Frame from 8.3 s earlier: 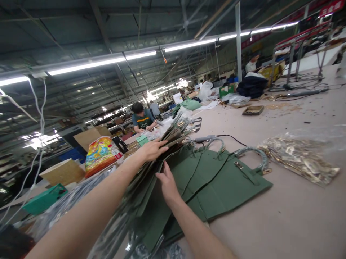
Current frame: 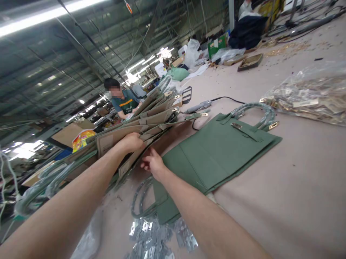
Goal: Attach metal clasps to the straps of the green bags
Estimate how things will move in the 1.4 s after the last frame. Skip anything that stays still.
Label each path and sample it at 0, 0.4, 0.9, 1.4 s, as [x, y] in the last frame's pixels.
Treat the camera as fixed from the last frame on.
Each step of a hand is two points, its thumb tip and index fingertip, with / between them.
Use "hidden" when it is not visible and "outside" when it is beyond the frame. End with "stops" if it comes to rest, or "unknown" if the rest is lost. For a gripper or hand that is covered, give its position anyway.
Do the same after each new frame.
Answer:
small pile of green bag panels: [216, 158] [210, 158] [200, 165] [199, 161]
left hand: [142, 146]/[142, 144] [144, 148]/[146, 147] [145, 153]/[147, 149] [149, 154]/[151, 150]

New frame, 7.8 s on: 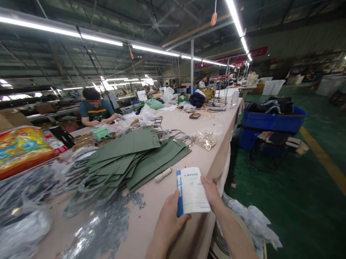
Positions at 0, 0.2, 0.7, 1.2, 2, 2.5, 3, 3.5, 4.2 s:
white and blue notebook: [192, 191] [193, 191] [194, 187] [187, 188] [185, 188] [185, 187] [186, 187] [186, 187] [190, 187]
black pen: hidden hidden hidden [192, 175] hidden hidden [199, 206] [199, 216] [214, 211]
left hand: [186, 215]/[183, 189] [186, 213]/[183, 192] [181, 209]/[182, 200] [201, 218]/[200, 200] [206, 218]/[200, 195] [206, 217]/[200, 195] [184, 191]/[190, 188] [181, 193]/[187, 196] [168, 197]/[162, 199]
right hand: [201, 176]/[196, 179] [200, 175]/[196, 178] [201, 174]/[197, 179] [202, 170]/[203, 177] [187, 166]/[185, 166] [182, 158]/[182, 158] [192, 191]/[192, 187] [199, 224]/[198, 218] [197, 204]/[196, 196]

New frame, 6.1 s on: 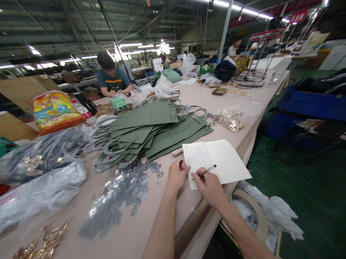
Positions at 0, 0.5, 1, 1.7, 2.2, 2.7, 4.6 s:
white and blue notebook: [214, 163] [214, 163] [198, 166] [203, 168] [203, 168] [203, 166] [255, 257]
black pen: [204, 172] [204, 172] [234, 180] [274, 231] [262, 220] [246, 173] hidden
left hand: [188, 168]/[182, 169] [188, 168]/[183, 169] [173, 169]/[171, 170] [224, 183]/[231, 187] [237, 183]/[239, 188] [197, 172]/[178, 161] outside/[258, 249]
right hand: [193, 174]/[196, 179] [194, 173]/[197, 179] [225, 175]/[216, 177] [265, 227]/[254, 215] [280, 226]/[247, 202] [257, 186]/[239, 179] outside/[290, 246]

